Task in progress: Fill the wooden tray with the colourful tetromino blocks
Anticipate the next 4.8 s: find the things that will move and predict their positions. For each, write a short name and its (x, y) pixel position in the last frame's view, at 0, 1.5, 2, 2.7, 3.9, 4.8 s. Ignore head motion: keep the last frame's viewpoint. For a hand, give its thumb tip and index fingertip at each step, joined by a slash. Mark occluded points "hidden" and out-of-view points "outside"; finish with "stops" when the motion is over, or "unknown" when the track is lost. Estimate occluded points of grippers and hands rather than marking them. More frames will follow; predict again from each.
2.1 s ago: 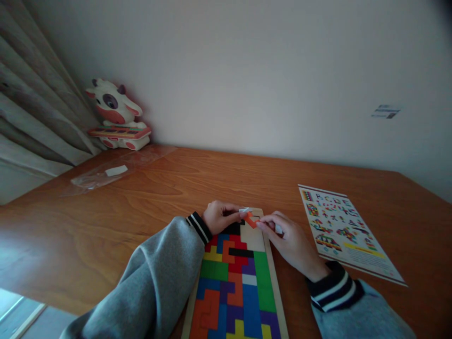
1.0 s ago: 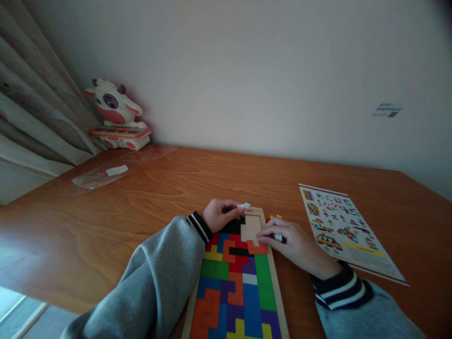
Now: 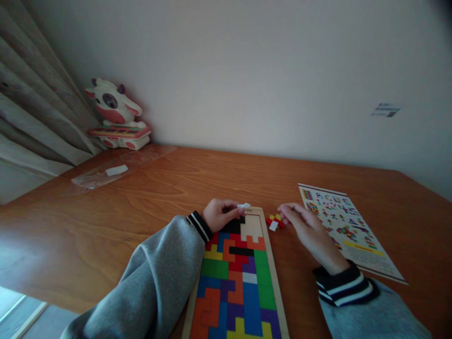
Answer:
red zigzag block: (274, 221) (278, 217) (276, 212) (254, 222) (243, 232) (248, 231)
small white rectangular block: (274, 226) (279, 213) (278, 213) stops
right hand: (282, 208)/(277, 211) (275, 219)/(276, 214) (278, 213)/(277, 210) (259, 226)/(255, 220) (251, 237)/(242, 233) (249, 228)/(249, 223)

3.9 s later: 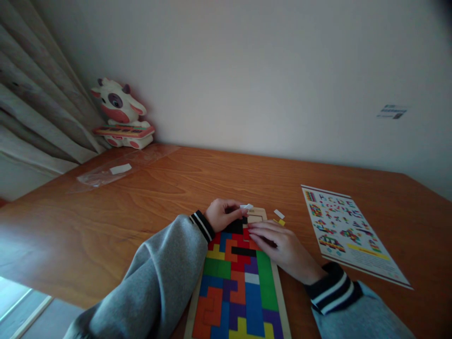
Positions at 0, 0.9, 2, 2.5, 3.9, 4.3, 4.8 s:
red zigzag block: (246, 233) (251, 232) (259, 235) stops
yellow T-shaped block: (281, 222) hidden (280, 226) (287, 221) (249, 223) (245, 228) (247, 232)
right hand: (254, 238)/(245, 234) (252, 229)/(252, 224) (276, 221)/(276, 212) (280, 222)/(282, 210) (253, 225)/(251, 214) (247, 229)/(246, 221) (267, 214)/(264, 213)

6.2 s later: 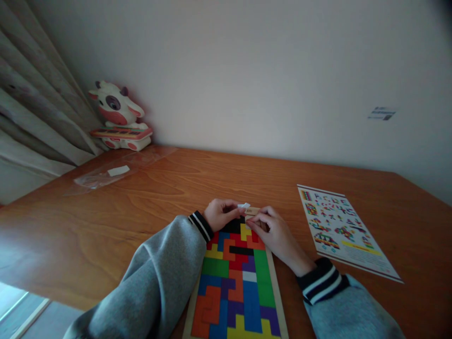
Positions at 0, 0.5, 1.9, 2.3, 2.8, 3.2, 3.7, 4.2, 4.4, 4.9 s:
small white angled block: (244, 205) (246, 209) (244, 206) (246, 208) (245, 208) (245, 211) (258, 209) (257, 210) (258, 211) hidden
right hand: (249, 222)/(249, 223) (256, 217)/(254, 209) (258, 216)/(256, 211) (255, 216)/(252, 212) (249, 214)/(252, 207) (254, 213)/(251, 212) (262, 209)/(258, 204) (260, 210)/(258, 207) (259, 212)/(257, 210) (256, 213)/(255, 212)

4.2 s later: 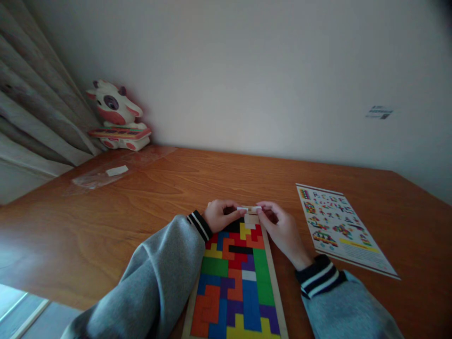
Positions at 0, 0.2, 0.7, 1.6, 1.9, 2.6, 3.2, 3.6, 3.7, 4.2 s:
small white block: (243, 208) (243, 209) (243, 209) (243, 210) (243, 210) (249, 215) (255, 218) (252, 221) stops
left hand: (245, 213)/(243, 215) (245, 213)/(243, 215) (245, 213)/(243, 215) (246, 213)/(243, 215) (246, 213)/(243, 215) (249, 220)/(249, 216) (250, 228)/(252, 226) stops
right hand: (259, 209)/(257, 206) (258, 211)/(256, 209) (255, 212)/(254, 211) (251, 222)/(243, 217) (250, 225)/(240, 218) (258, 214)/(254, 214) (263, 218)/(256, 215) (259, 223)/(250, 218) stops

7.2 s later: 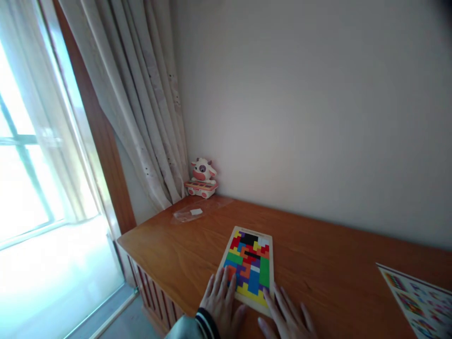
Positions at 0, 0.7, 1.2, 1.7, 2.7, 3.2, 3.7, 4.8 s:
wooden puzzle tray: (248, 263) (227, 230) (229, 228) (247, 231) (302, 259) (299, 248) hidden (308, 254)
orange U-shaped block: (262, 253) (238, 224) (241, 222) (256, 224) (310, 246) hidden hidden hidden
red zigzag block: (265, 249) (241, 222) (245, 220) (258, 220) (309, 240) hidden hidden hidden
yellow T-shaped block: (256, 246) (235, 220) (240, 218) (252, 219) (300, 239) hidden hidden hidden
small white block: (263, 241) (241, 217) (246, 216) (256, 215) (302, 234) hidden hidden hidden
bunch of colourful tetromino blocks: (247, 266) (227, 232) (229, 230) (246, 232) (301, 263) (297, 251) (296, 257) (319, 268)
left hand: (240, 307)/(236, 274) (221, 249)/(218, 236) (280, 265)/(286, 253) (272, 248)/(261, 239) (277, 241)/(270, 236) (277, 243)/(286, 241) unknown
right hand: (262, 321)/(260, 293) (243, 257)/(243, 246) (311, 256)/(304, 258) (314, 259)/(308, 258) (307, 263)/(322, 263) (308, 253)/(302, 242) (326, 252)/(307, 241) (325, 257)/(321, 252)

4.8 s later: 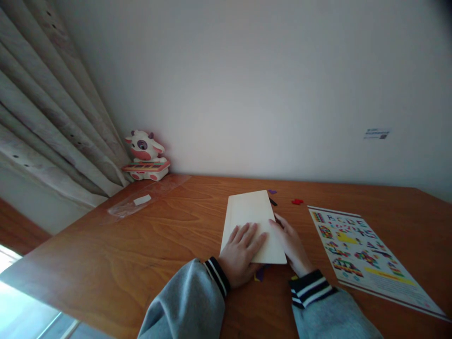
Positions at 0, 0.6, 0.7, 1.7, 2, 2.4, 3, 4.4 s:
wooden puzzle tray: (252, 226) (241, 208) (242, 208) (232, 202) (228, 204) (251, 199) (289, 180) hidden
printed pattern sheet: (358, 252) (361, 251) (362, 251) (381, 261) (376, 260) stops
bunch of colourful tetromino blocks: (260, 272) (260, 272) (260, 272) (260, 272) (260, 272) (260, 272) (257, 234) (253, 237)
left hand: (266, 266)/(267, 234) (241, 234)/(244, 210) (242, 234)/(243, 210) (228, 221)/(228, 208) (211, 219)/(208, 211) (253, 236)/(251, 220) (275, 277)/(258, 229) (323, 335)/(327, 291)
right hand: (269, 219)/(268, 213) (315, 223)/(330, 219) (318, 226)/(333, 224) (314, 221)/(317, 219) (272, 224)/(268, 229) (273, 218)/(271, 209) (321, 201)/(306, 188) unknown

